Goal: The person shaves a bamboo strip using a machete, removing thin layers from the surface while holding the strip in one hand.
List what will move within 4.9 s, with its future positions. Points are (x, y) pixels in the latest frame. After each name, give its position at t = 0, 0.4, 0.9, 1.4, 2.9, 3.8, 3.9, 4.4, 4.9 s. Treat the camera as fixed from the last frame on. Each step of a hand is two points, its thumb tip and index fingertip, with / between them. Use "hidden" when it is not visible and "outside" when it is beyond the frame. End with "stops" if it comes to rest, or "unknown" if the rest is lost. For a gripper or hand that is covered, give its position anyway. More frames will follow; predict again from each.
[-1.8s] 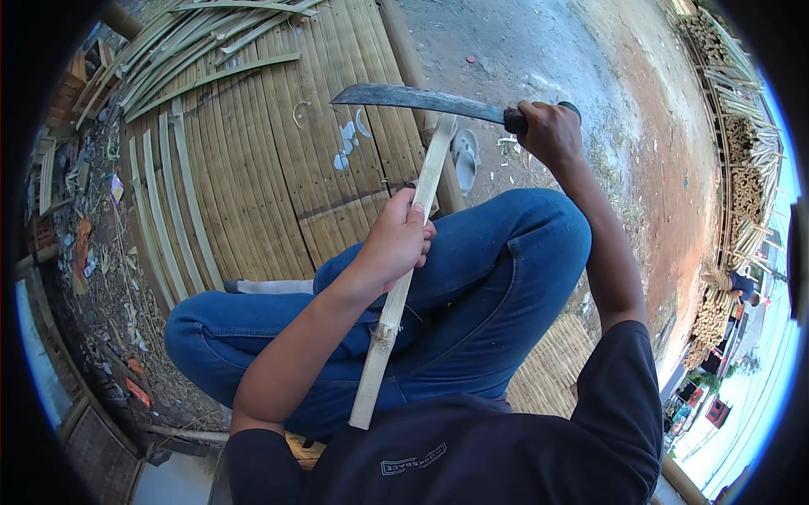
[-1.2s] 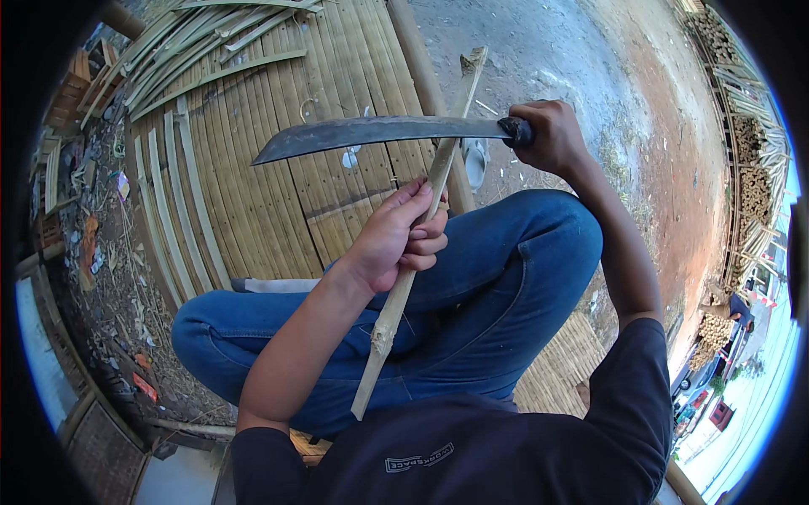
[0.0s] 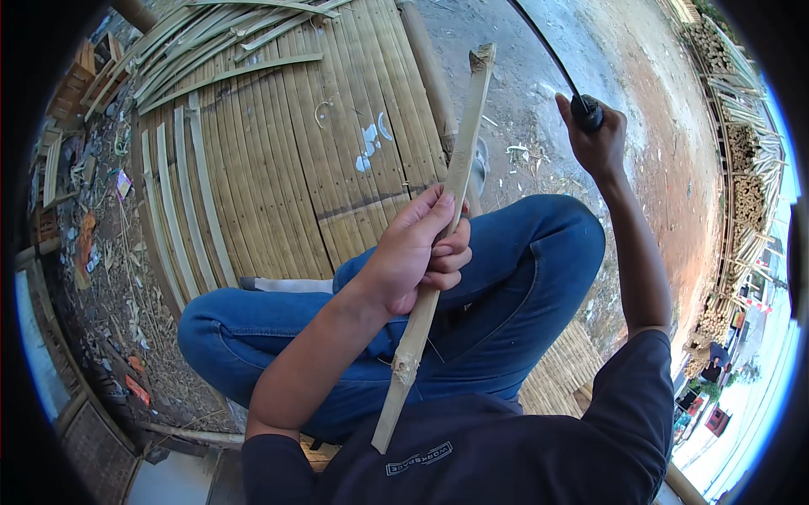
machete with black handle: (546, 44) (373, 153) (408, 76) outside (391, 69) (432, 83) (419, 87) (336, 158) (355, 165)
bamboo strip with knots: (440, 246) (427, 249) (428, 271) (443, 276) (417, 259) (423, 271) (426, 271) (425, 245) (426, 241)
left hand: (450, 194)/(467, 206) (431, 189)/(458, 200) (444, 208)/(463, 231) (462, 247)/(485, 276) (437, 205)/(448, 230) (446, 211)/(458, 233) (445, 210)/(456, 235) (430, 196)/(453, 223) (465, 237)/(460, 189)
right hand: (555, 101)/(572, 118) (496, 167)/(504, 166) (529, 126)/(541, 127) (575, 52)/(586, 62) (523, 111)/(537, 111) (532, 94)/(553, 105) (525, 95)/(548, 107) (478, 165)/(502, 170) (486, 172)/(489, 158)

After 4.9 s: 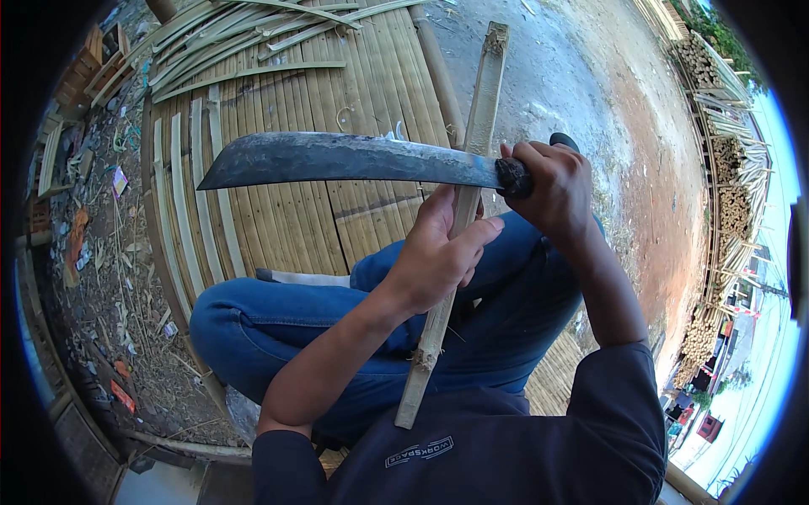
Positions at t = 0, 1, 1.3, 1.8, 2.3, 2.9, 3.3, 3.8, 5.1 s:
machete with black handle: (392, 160) (465, 67) (395, 141) (412, 127) (478, 50) (497, 33) (481, 28) (604, 28) (419, 75)
bamboo strip with knots: (460, 227) (469, 229) (458, 230) (463, 246) (462, 252) (470, 229) (469, 247) (449, 232) (464, 229)
left hand: (497, 222)/(489, 184) (503, 240)/(491, 214) (498, 232)/(483, 205) (501, 248)/(493, 212) (501, 256)/(491, 226) (467, 187)/(487, 224) (473, 197)/(491, 233) (458, 177)/(477, 211) (481, 204)/(477, 187)
right hand: (507, 173)/(511, 160) (562, 132)/(571, 132) (510, 154)/(533, 166) (529, 148)/(549, 158) (556, 103)/(571, 115) (535, 85)/(562, 114) (550, 84)/(567, 98) (600, 75)/(608, 86) (536, 132)/(539, 118)

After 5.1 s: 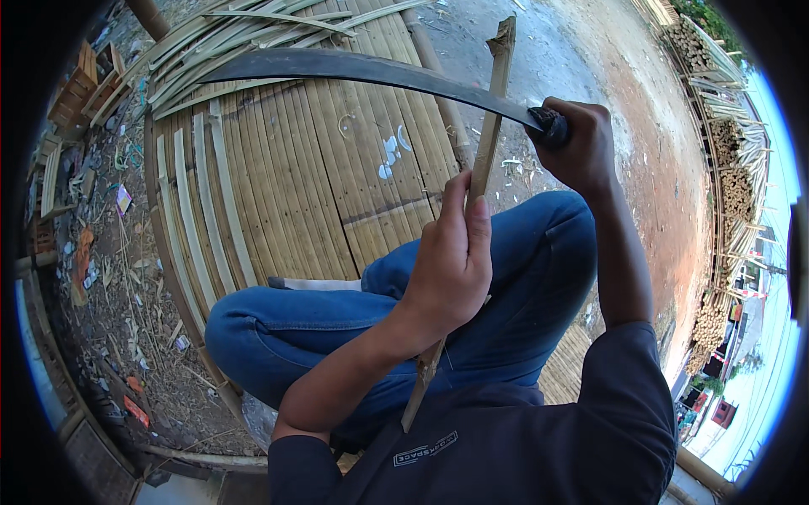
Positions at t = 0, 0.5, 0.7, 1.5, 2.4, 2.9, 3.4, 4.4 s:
machete with black handle: (417, 80) (420, 93) (463, 43) (587, 34) (430, 55) (451, 46) (500, 39) (451, 51)
bamboo strip with knots: (470, 227) (480, 228) (485, 240) (467, 244) (459, 243) (458, 249) (460, 249) (461, 241)
left hand: (485, 202)/(480, 186) (492, 218)/(478, 193) (500, 225)/(481, 198) (483, 194)/(494, 192) (481, 218)/(478, 203) (472, 229)/(475, 214) (484, 204)/(472, 217) (484, 209)/(472, 212)
right hand: (534, 128)/(536, 114) (545, 107)/(564, 115) (563, 100)/(572, 96) (584, 83)/(591, 93) (525, 103)/(527, 99) (542, 92)/(546, 91) (529, 89)/(542, 95) (536, 98)/(536, 94)

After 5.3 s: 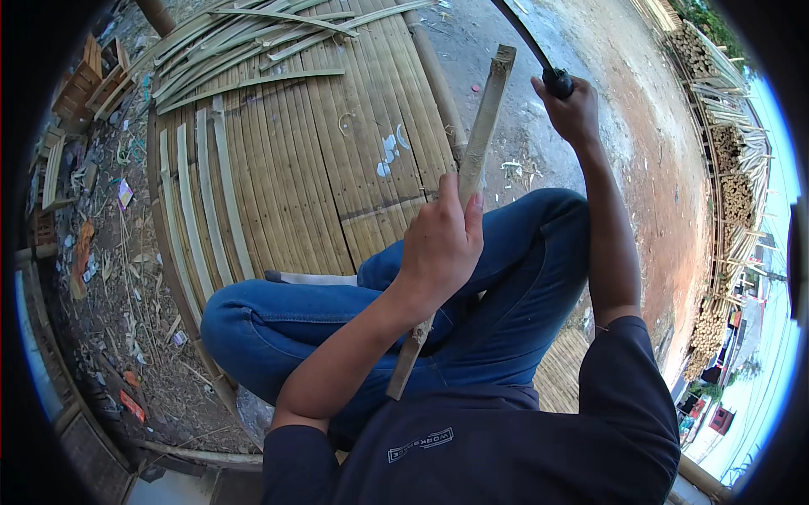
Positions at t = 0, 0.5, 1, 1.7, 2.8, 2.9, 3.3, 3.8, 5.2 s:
machete with black handle: (522, 30) (483, 40) (455, 47) (590, 35) (458, 52) (460, 54) (485, 44) (493, 43) (551, 57)
bamboo strip with knots: (456, 227) (456, 224) (452, 232) (467, 220) (447, 227) (445, 228) (439, 229) stops
left hand: (475, 197)/(457, 192) (475, 200)/(458, 192) (474, 203)/(460, 197) (481, 206)/(469, 195) (464, 202)/(457, 202) (464, 201)/(458, 201) (465, 203)/(458, 203) (454, 198)/(444, 188) (456, 199)/(453, 187)
right hand: (533, 82)/(546, 91) (524, 92)/(533, 93) (536, 97)/(537, 92) (585, 89)/(594, 102) (543, 104)/(541, 97) (544, 104)/(542, 96) (562, 89)/(563, 84) (541, 88)/(547, 88) (571, 104)/(579, 107)

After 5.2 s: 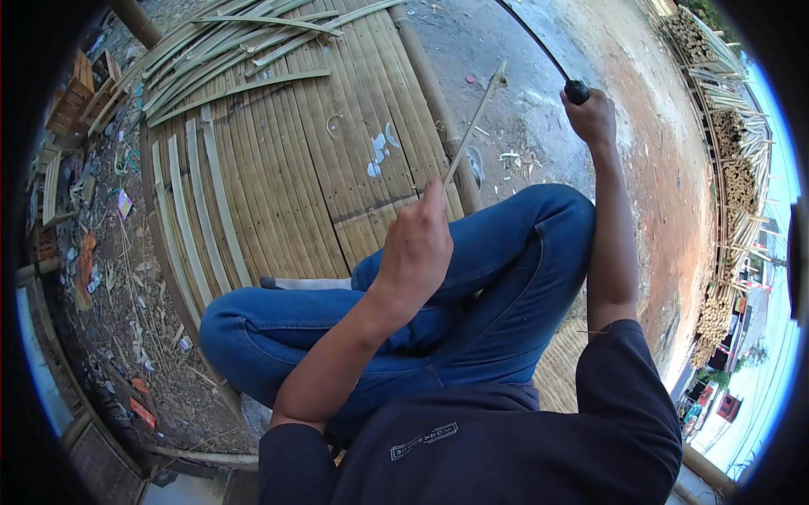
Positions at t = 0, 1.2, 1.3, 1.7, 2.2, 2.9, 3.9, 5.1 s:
machete with black handle: (541, 44) (422, 75) (424, 85) (418, 105) (434, 71) (442, 71) (354, 142) (408, 54)
bamboo strip with knots: (427, 230) (411, 226) (413, 232) (406, 237) (402, 235) (425, 231) (404, 228) (411, 245)
left hand: (444, 199)/(441, 186) (427, 184)/(426, 189) (431, 187)/(428, 194) (427, 194)/(423, 199) (424, 183)/(421, 189) (450, 174)/(454, 187) (418, 153)/(421, 176) (448, 202)/(435, 194)
right hand: (564, 91)/(573, 94) (515, 105)/(513, 97) (519, 106)/(516, 97) (511, 114)/(510, 111) (518, 99)/(517, 95) (493, 111)/(511, 111) (443, 152)/(453, 145) (489, 96)/(486, 84)

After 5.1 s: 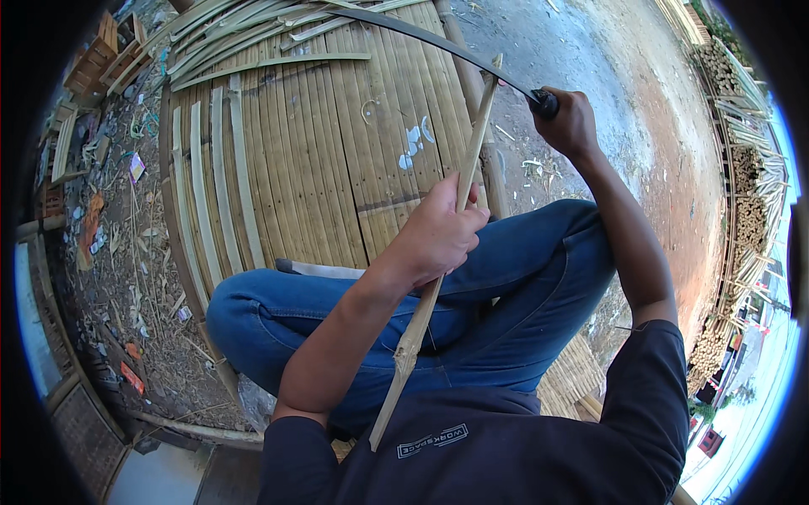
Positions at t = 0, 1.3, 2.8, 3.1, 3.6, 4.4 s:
machete with black handle: (458, 50) (444, 84) (580, 45) (567, 37) (448, 47) (437, 67)
bamboo strip with knots: (445, 246) (444, 238) (447, 209) (385, 179) (360, 154) (324, 141)
left hand: (488, 208)/(477, 198) (471, 184)/(460, 171) (474, 180)/(466, 171) (394, 111)/(381, 121) (330, 103)/(334, 117) (257, 123)/(269, 124)
right hand: (533, 106)/(531, 94) (506, 124)/(509, 116) (572, 91)/(583, 106) (549, 92)/(567, 119) (479, 139)/(488, 147) (469, 143)/(477, 158)

